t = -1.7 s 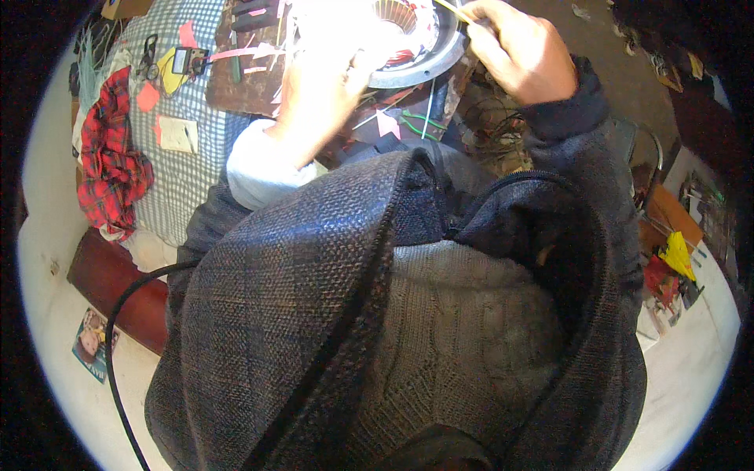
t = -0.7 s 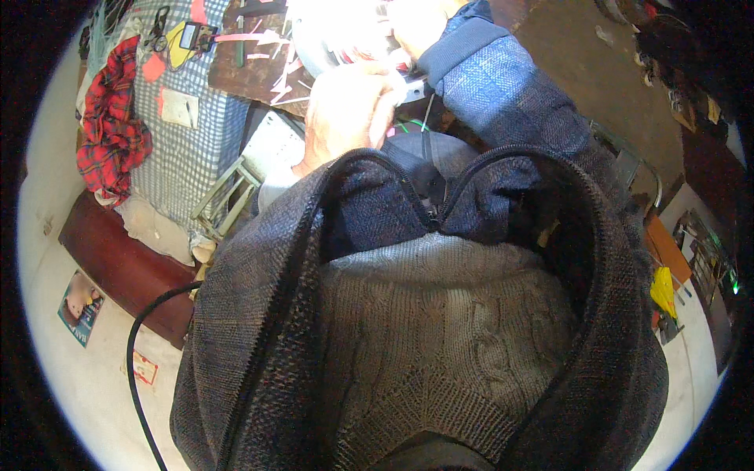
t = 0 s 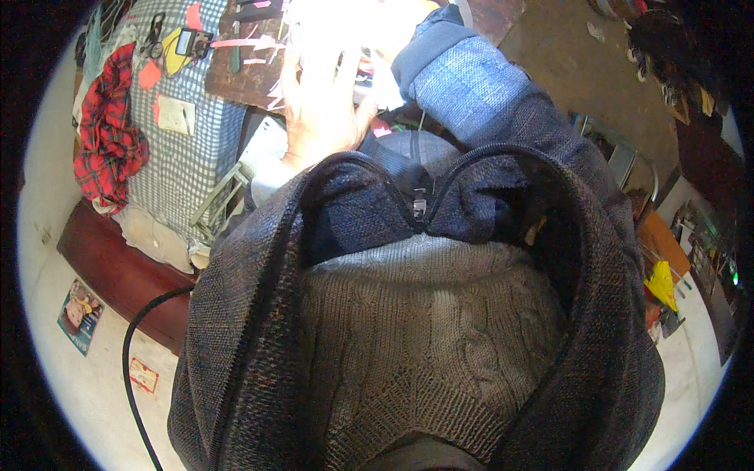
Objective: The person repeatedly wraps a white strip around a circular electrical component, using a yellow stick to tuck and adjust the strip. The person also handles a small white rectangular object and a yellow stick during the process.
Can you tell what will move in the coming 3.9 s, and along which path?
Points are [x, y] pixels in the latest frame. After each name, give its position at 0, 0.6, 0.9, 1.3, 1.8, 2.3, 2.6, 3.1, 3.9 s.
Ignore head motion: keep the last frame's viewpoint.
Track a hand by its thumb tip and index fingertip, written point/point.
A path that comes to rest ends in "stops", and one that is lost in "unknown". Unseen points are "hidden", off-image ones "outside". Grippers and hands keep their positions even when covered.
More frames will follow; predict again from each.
thin yellow stick: hidden hidden hidden hidden hidden outside outside [377, 22] [368, 56]
left hand: [373, 91]/[359, 48] [388, 95]/[359, 50] [392, 95]/[359, 53] [394, 93]/[359, 52] [394, 94]/[361, 52] [310, 44]/[290, 12] [320, 24]/outside [293, 37]/[293, 22] [281, 67]/[272, 49]
right hand: [327, 24]/[312, 13] [393, 22]/[390, 13] [414, 2]/outside [293, 34]/[275, 37] outside outside [431, 11]/[420, 3] [371, 50]/[382, 33] [349, 154]/[316, 123]

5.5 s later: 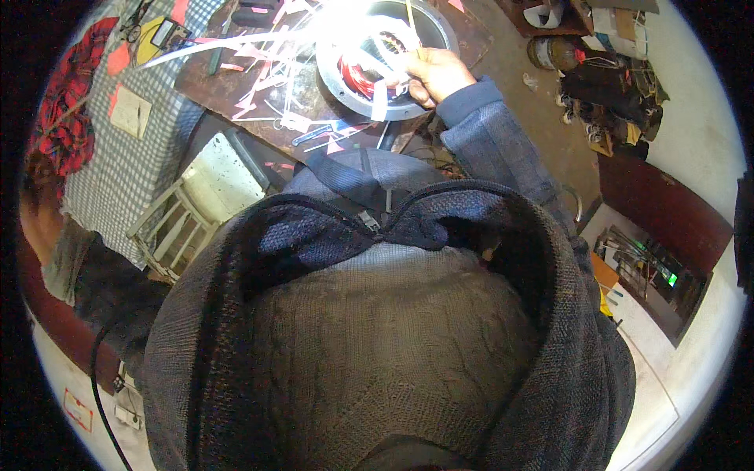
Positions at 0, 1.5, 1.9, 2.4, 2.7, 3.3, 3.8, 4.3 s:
thin yellow stick: [411, 24] hidden hidden hidden hidden [405, 29] [385, 39] [380, 60]
long white strip: [224, 44] hidden [326, 25] [315, 41] [317, 33] [285, 36] [408, 141] [346, 88]
right hand: [401, 60]/[393, 75] [374, 25]/[366, 30] [367, 38]/[361, 31] [354, 29]/[341, 25] [364, 29]/[348, 26] [382, 33]/[363, 29] [354, 83]/[372, 93] [349, 80]/[335, 67]

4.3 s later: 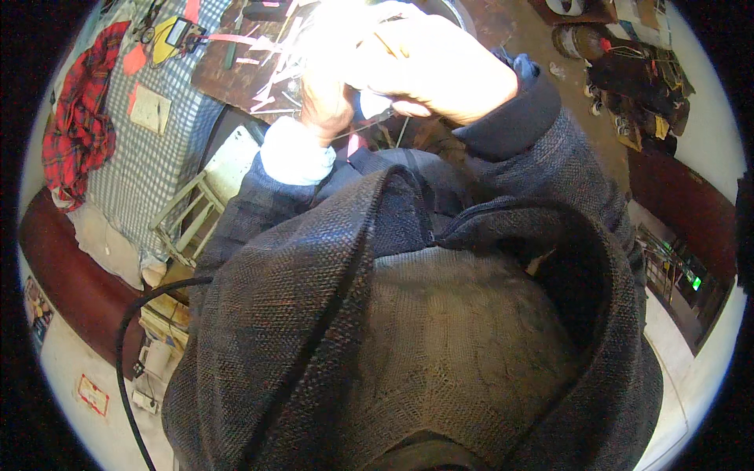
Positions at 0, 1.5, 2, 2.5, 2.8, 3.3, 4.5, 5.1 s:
thin yellow stick: [386, 45] [423, 41] [506, 64] [524, 108] [519, 115] [645, 214] [540, 165] [451, 156]
long white strip: [359, 77] [507, 100] [475, 70] [498, 104] [487, 108] [540, 150] [302, 187] [293, 183]
left hand: [361, 72]/[370, 63] [606, 191]/[590, 182] [430, 53]/[410, 29] [426, 12]/outside [404, 25]/[396, 3] [446, 91]/[445, 88] [110, 203]/[111, 165] [183, 132]/[163, 123]
right hand: [355, 66]/[339, 55] [437, 70]/[428, 81] [510, 99]/[511, 110] [526, 134]/[534, 145] [531, 146]/[536, 155] [609, 221]/[603, 215] [526, 204]/[527, 194] [438, 187]/[443, 160]

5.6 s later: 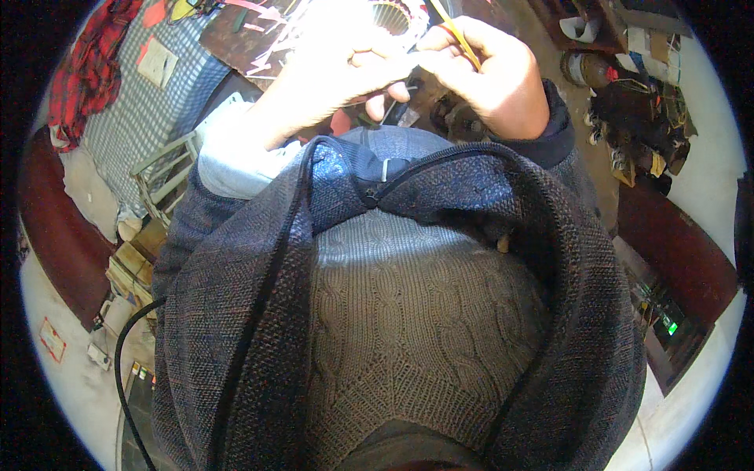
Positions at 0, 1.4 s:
thin yellow stick: [456, 34] [465, 62]
left hand: [403, 64]/[411, 56] [411, 49]/[402, 59]
right hand: [427, 61]/[431, 52] [491, 77]/[489, 67]

